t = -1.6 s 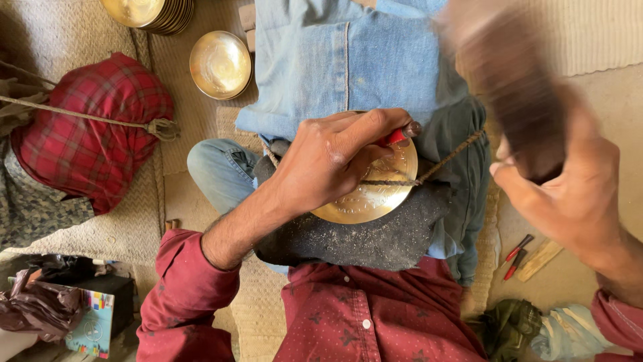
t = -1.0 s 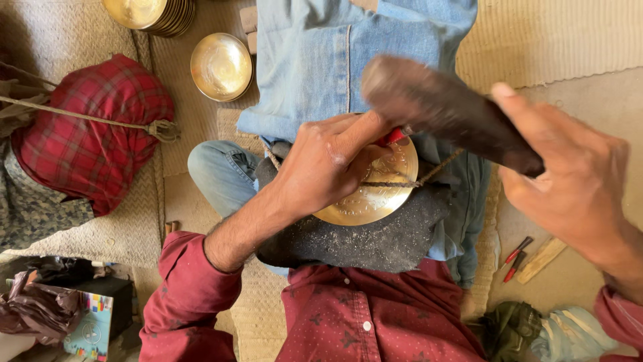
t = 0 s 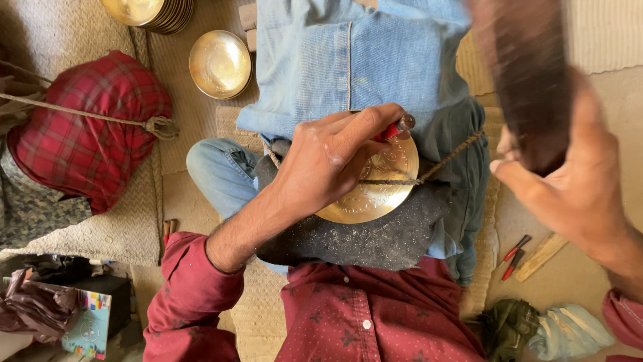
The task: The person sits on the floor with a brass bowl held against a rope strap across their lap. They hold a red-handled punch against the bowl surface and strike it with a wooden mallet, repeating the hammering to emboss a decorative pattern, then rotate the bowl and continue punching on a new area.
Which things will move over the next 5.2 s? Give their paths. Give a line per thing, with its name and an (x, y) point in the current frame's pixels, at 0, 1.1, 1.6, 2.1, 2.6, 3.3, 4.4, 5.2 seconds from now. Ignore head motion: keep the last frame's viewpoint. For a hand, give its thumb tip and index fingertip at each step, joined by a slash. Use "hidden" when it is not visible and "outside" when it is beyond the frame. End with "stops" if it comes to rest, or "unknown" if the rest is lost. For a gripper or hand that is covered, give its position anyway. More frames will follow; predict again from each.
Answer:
red-handled metal punch: (392, 130) (387, 128) (383, 128) (378, 130) (376, 128) (261, 152) (336, 144) (346, 150)
dark wooden mallet: (524, 72) (529, 69) (470, 78) (450, 105) (493, 67) (441, 128) (525, 88) (458, 112)
braided rope strap: (387, 182) (387, 182) (387, 182) (387, 182) (387, 182) (355, 178) (297, 133) (297, 133)
left hand: (364, 150)/(391, 113) (370, 144)/(387, 112) (373, 143)/(386, 109) (364, 144)/(376, 118) (367, 141)/(378, 112) (266, 155)/(259, 141) (355, 154)/(327, 134) (362, 156)/(334, 140)
right hand: (498, 154)/(528, 74) (502, 154)/(524, 66) (502, 145)/(536, 55) (502, 144)/(492, 65) (496, 149)/(514, 57) (432, 188)/(453, 130) (470, 169)/(515, 133) (543, 133)/(509, 70)

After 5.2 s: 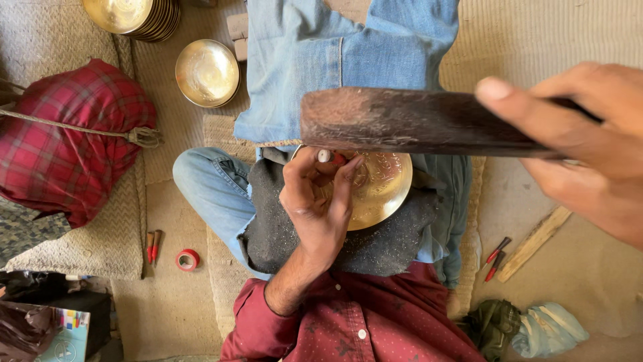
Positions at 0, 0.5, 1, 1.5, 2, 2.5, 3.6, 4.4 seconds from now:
red-handled metal punch: (336, 159) (347, 153) (356, 150) (368, 149) (363, 152) (368, 152) (388, 159) (398, 173)
dark wooden mallet: (442, 123) (448, 127) (454, 93) (454, 126) (477, 123) (547, 126) (446, 146) (456, 173)
left hand: (351, 164)/(324, 149) (357, 156)/(341, 152) (363, 158)/(350, 141) (369, 155)/(364, 137) (368, 158)/(366, 135) (368, 161)/(364, 134) (378, 170)/(386, 150) (374, 178)/(408, 154)
right hand: (520, 142)/(489, 84) (542, 134)/(476, 101) (536, 152)/(484, 84) (554, 159)/(502, 97) (526, 191)/(515, 105) (506, 212)/(549, 154) (500, 195)/(494, 135) (491, 216)/(511, 175)

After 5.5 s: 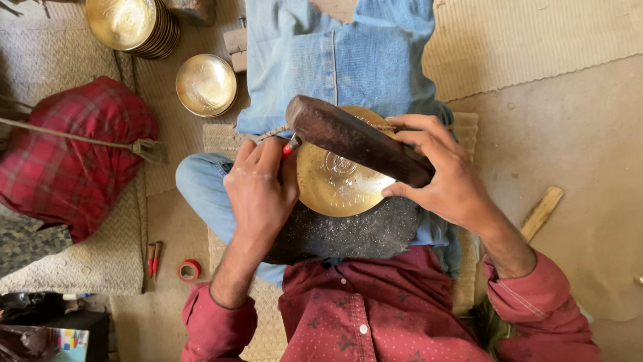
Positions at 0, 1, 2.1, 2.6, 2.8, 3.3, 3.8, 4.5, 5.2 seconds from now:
engraved brass bowl: (345, 162) (355, 156) (351, 157) (350, 159) (355, 157) (354, 170) (350, 175) (346, 159) (345, 157)
red-handled metal punch: (288, 149) (303, 183) (296, 182) (278, 167) (288, 174) (292, 171) (309, 137) (306, 115) (312, 106)
dark wooden mallet: (357, 141) (412, 49) (419, 65) (403, 94) (420, 71) (429, 78) (407, 94) (393, 121) (384, 97)
braided rope strap: (377, 126) (377, 126) (377, 126) (377, 126) (377, 126) (377, 126) (377, 126) (342, 112) (339, 119)
left hand: (291, 151)/(282, 153) (306, 184)/(296, 195) (305, 179)/(292, 190) (296, 165)/(276, 173) (303, 175)/(284, 184) (295, 174)/(297, 149) (300, 144)/(295, 124) (331, 117)/(301, 121) (330, 114)/(300, 120)
right hand: (383, 193)/(394, 138) (397, 120)/(428, 73) (400, 139)/(425, 96) (399, 160)/(423, 111) (402, 143)/(429, 97) (403, 149)/(433, 112) (397, 151)/(420, 116) (387, 129)/(420, 110) (390, 123)/(426, 105)

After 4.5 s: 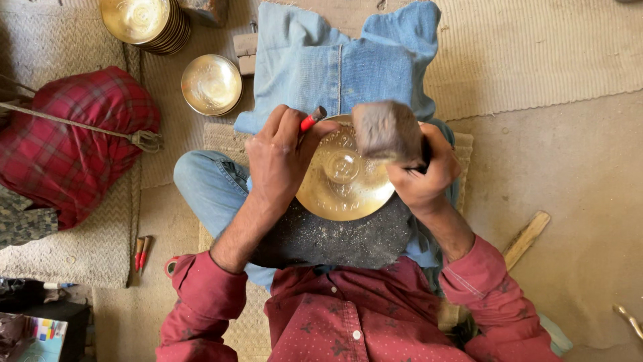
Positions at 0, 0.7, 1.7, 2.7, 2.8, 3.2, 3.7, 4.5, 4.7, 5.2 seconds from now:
red-handled metal punch: (308, 123) (315, 114) (312, 113) (339, 152) (337, 150) (338, 148) (339, 154) (350, 148) (351, 144) (363, 142)
dark wooden mallet: (392, 136) (385, 112) (395, 104) (494, 143) (518, 124) (537, 88) (430, 133) (439, 127) (440, 122) (453, 109)
braided rope strap: (344, 123) (339, 127) (347, 132) (356, 141) stops
left hand: (333, 126)/(303, 128) (332, 123)/(301, 127) (328, 119)/(298, 125) (352, 157)/(335, 144) (350, 157)/(328, 139) (348, 154)/(333, 134) (348, 157)/(332, 139) (357, 155)/(344, 128) (357, 154)/(345, 129) (360, 156)/(356, 131)
right hand: (386, 142)/(419, 127) (389, 137)/(424, 123) (377, 140)/(424, 120) (439, 196)/(464, 179) (453, 190)/(481, 170) (487, 169)/(554, 98) (527, 158)/(458, 118) (530, 152)/(464, 103) (526, 145)/(463, 99) (526, 164)/(490, 94)

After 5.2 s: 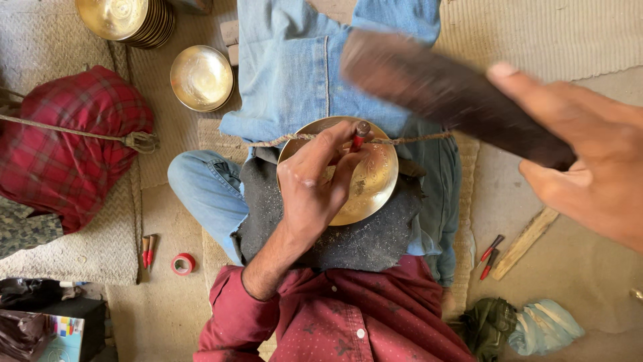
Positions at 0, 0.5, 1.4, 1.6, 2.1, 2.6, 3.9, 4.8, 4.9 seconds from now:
red-handled metal punch: (359, 139) (355, 146) (372, 151) (382, 157) (386, 162) (389, 179) (294, 171) (287, 183) (283, 184)
dark wooden mallet: (457, 99) (483, 120) (458, 144) (459, 150) (446, 164) (451, 187) hidden (465, 251) (465, 251)
left hand: (357, 154)/(350, 128) (362, 160)/(352, 125) (366, 164)/(373, 131) (373, 170)/(388, 138) (373, 174)/(387, 148) (370, 186)/(390, 169) (296, 170)/(286, 179) (292, 183)/(282, 190) (291, 180)/(277, 190)
right hand: (539, 157)/(499, 82) (510, 168)/(534, 108) (505, 188)/(493, 122) (499, 190)/(502, 134) (492, 200)/(511, 143) (487, 212)/(505, 191) (394, 137)/(400, 129) (402, 158)/(414, 161) (400, 170)/(412, 172)

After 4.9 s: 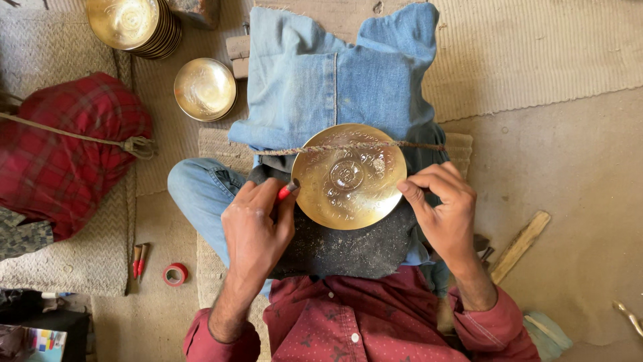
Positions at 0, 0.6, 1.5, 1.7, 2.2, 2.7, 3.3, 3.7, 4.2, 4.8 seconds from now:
red-handled metal punch: (284, 192) (293, 172) (269, 179) (271, 177) (275, 179) (280, 176) (272, 187) (320, 173) (348, 160) (346, 159)
dark wooden mallet: (480, 243) (480, 243) (480, 243) (480, 243) (480, 243) (480, 243) (480, 243) (480, 243) (472, 227) (567, 112)
left hand: (292, 189)/(278, 198) (297, 173)/(289, 179) (293, 176)/(260, 192) (294, 175)/(263, 188) (295, 180)/(273, 186) (294, 176)/(284, 167) (292, 185)/(275, 181) (327, 180)/(324, 160) (358, 168)/(342, 140) (351, 165)/(336, 140)
right hand: (398, 181)/(408, 183) (395, 183)/(402, 188) (399, 177)/(400, 195) (400, 178)/(402, 197) (400, 181)/(399, 195) (395, 177)/(398, 178) (394, 195)/(395, 190) (465, 219)/(469, 200) (461, 243)/(472, 232) (516, 200)/(543, 174)

